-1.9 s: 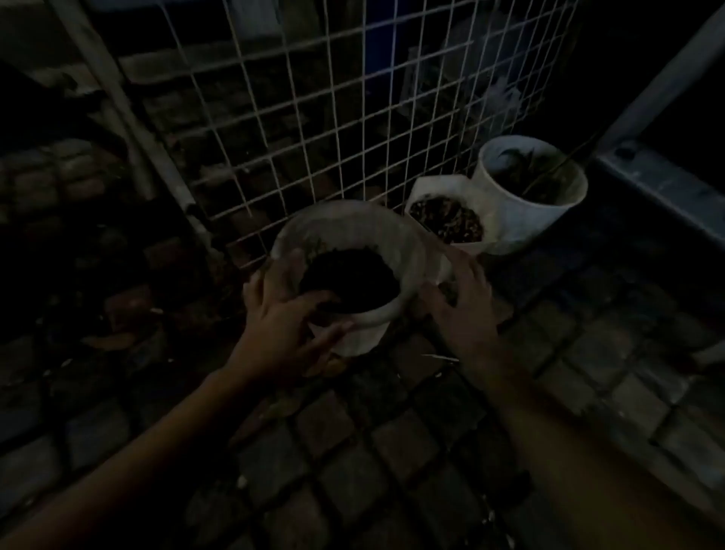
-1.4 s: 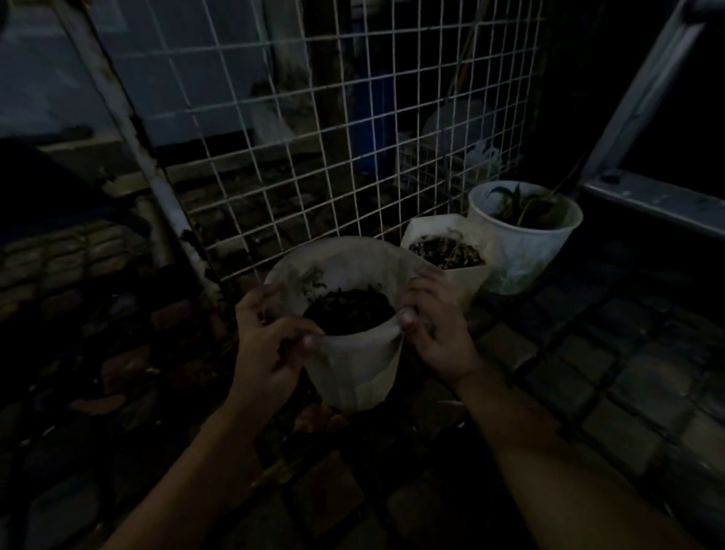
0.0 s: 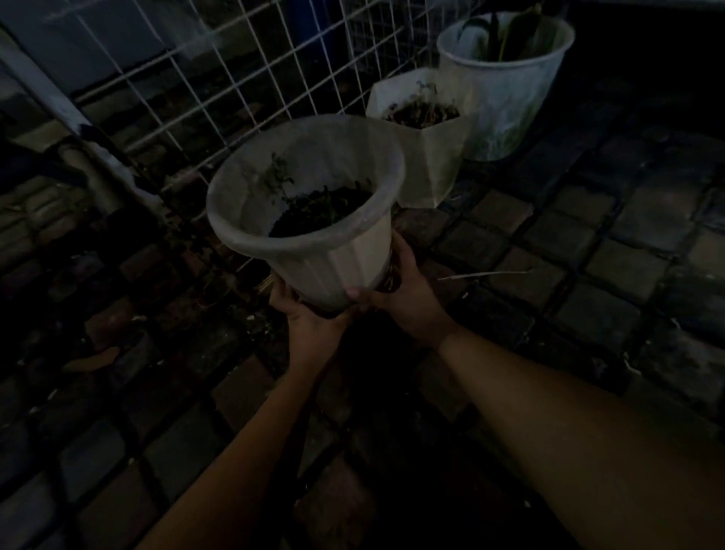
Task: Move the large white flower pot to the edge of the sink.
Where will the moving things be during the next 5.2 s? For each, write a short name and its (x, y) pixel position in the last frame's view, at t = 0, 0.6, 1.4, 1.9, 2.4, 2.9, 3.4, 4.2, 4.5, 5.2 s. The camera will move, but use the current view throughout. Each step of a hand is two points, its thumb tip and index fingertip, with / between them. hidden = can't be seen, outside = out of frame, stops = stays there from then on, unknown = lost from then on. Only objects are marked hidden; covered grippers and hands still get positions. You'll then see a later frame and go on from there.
large white ribbed flower pot: (315, 215) (242, 48) hidden hidden hidden hidden hidden hidden hidden hidden
left hand: (366, 297)/(282, 266) (330, 196)/(220, 148) unknown
right hand: (346, 292)/(385, 232) (311, 153)/(372, 89) unknown

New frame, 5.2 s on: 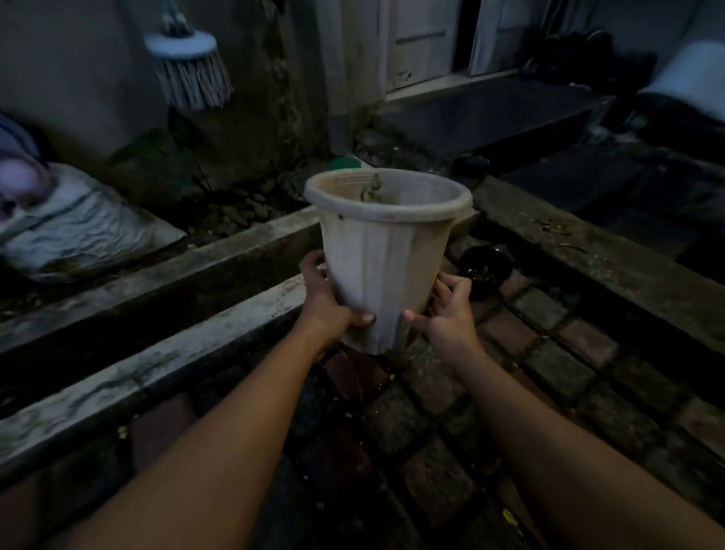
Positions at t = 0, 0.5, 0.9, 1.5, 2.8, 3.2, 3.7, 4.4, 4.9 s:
large white ribbed flower pot: (385, 255) (397, 267) (394, 270) (388, 274) (390, 251) (398, 250) (394, 246) (400, 193) (400, 193)
left hand: (373, 313)/(329, 253) (386, 331)/(342, 272) (376, 334)/(336, 276) (315, 256)/(302, 228) (360, 236)/(356, 236) (389, 257)/(366, 258) (382, 251)/(373, 252) (400, 203)/(400, 164) unknown
right hand: (402, 314)/(436, 282) (405, 319)/(441, 296) (399, 327)/(435, 305) (459, 276)/(474, 254) (424, 238)/(420, 242) (409, 263)/(402, 262) (412, 258)/(401, 255) (509, 158)/(477, 139) unknown

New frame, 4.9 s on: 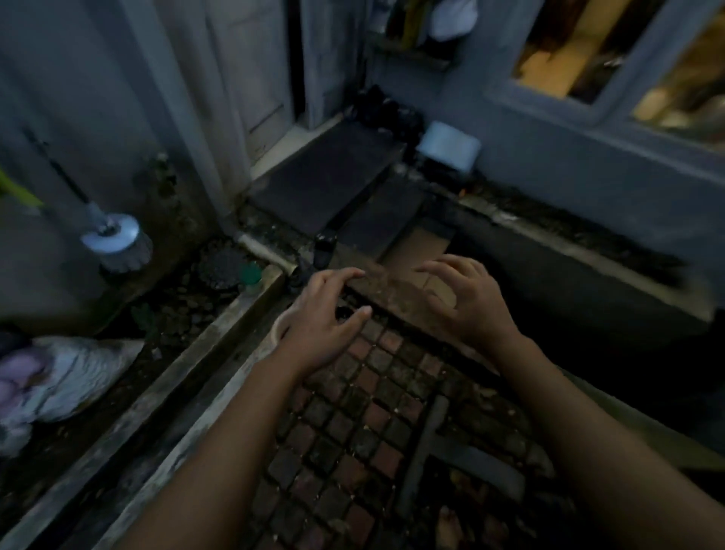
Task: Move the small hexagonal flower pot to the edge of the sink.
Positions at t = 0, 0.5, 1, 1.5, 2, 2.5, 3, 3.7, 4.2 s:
left hand: (368, 308)/(365, 275) outside outside outside unknown
right hand: (426, 296)/(418, 269) outside outside outside unknown

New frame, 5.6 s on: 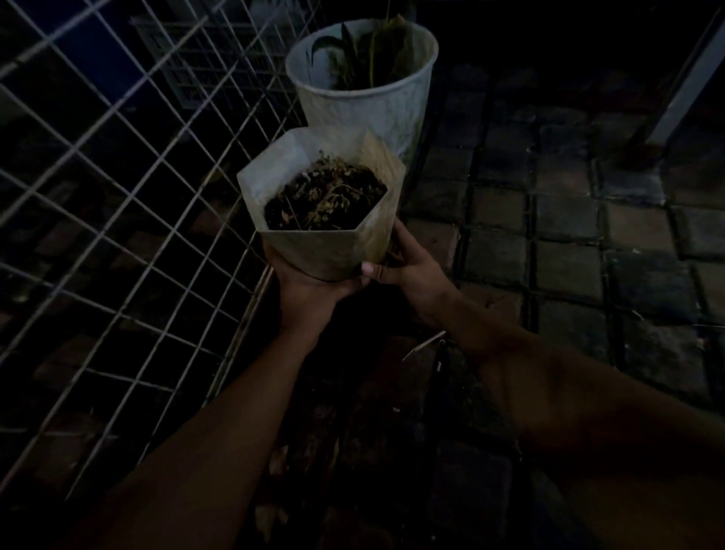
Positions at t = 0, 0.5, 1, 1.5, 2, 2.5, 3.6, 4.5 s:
small hexagonal flower pot: (325, 204) (354, 189) hidden hidden hidden hidden hidden hidden
left hand: (371, 275)/(277, 228) (389, 261)/(297, 187) unknown
right hand: (364, 270)/(383, 216) (384, 242)/(414, 203) unknown

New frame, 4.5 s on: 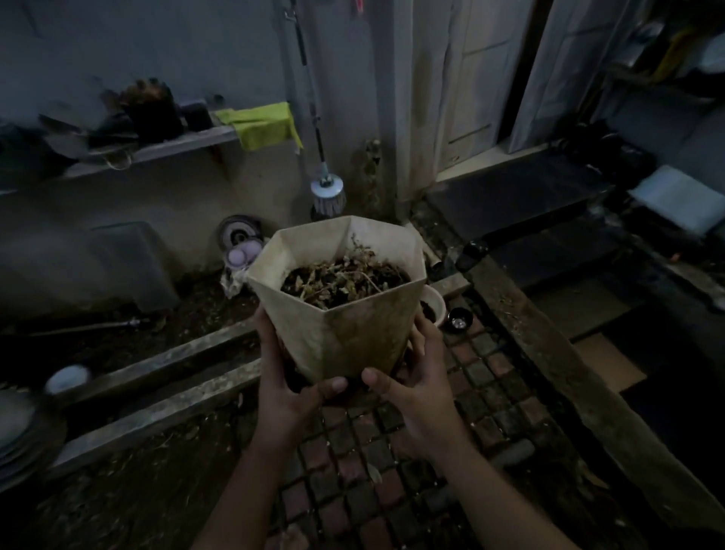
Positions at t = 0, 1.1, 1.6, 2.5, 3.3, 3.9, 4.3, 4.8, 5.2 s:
small hexagonal flower pot: (342, 297) (362, 345) (365, 347) (364, 340) (366, 341) (367, 340) (367, 341) (367, 340) (361, 327)
left hand: (356, 384)/(268, 300) (365, 373)/(336, 343) (363, 353)/(353, 345) (364, 352)/(353, 346) (362, 349)/(358, 347) (365, 349)/(362, 346) (358, 349)/(361, 345) (361, 349)/(364, 341) (353, 320)/(349, 304)
right hand: (363, 369)/(409, 304) (370, 366)/(380, 350) (371, 362)/(382, 351) (379, 336)/(378, 328) (378, 346)/(377, 350) (381, 345)/(381, 345) (378, 344)/(381, 346) (381, 346)/(376, 344) (383, 320)/(381, 310)

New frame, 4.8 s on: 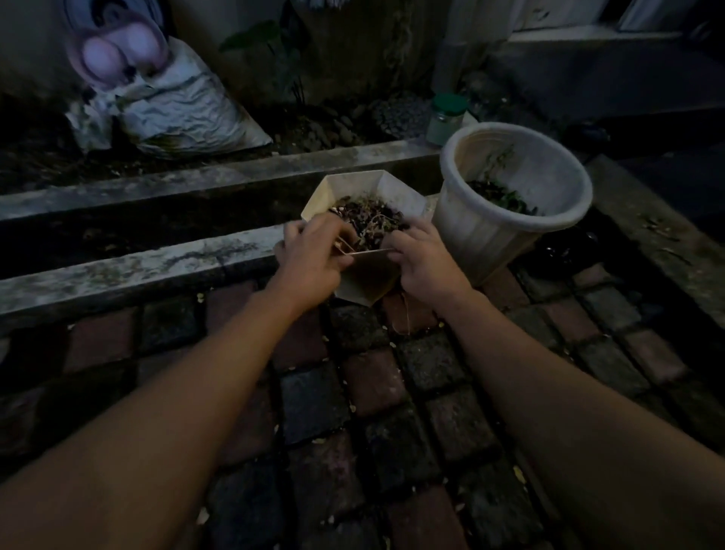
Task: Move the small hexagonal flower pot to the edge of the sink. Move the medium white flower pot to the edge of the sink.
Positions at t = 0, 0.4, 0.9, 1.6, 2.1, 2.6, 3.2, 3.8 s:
small hexagonal flower pot: (366, 232) outside hidden hidden hidden hidden hidden hidden
left hand: (345, 256)/(356, 235) outside unknown
right hand: (400, 259)/(388, 252) outside unknown

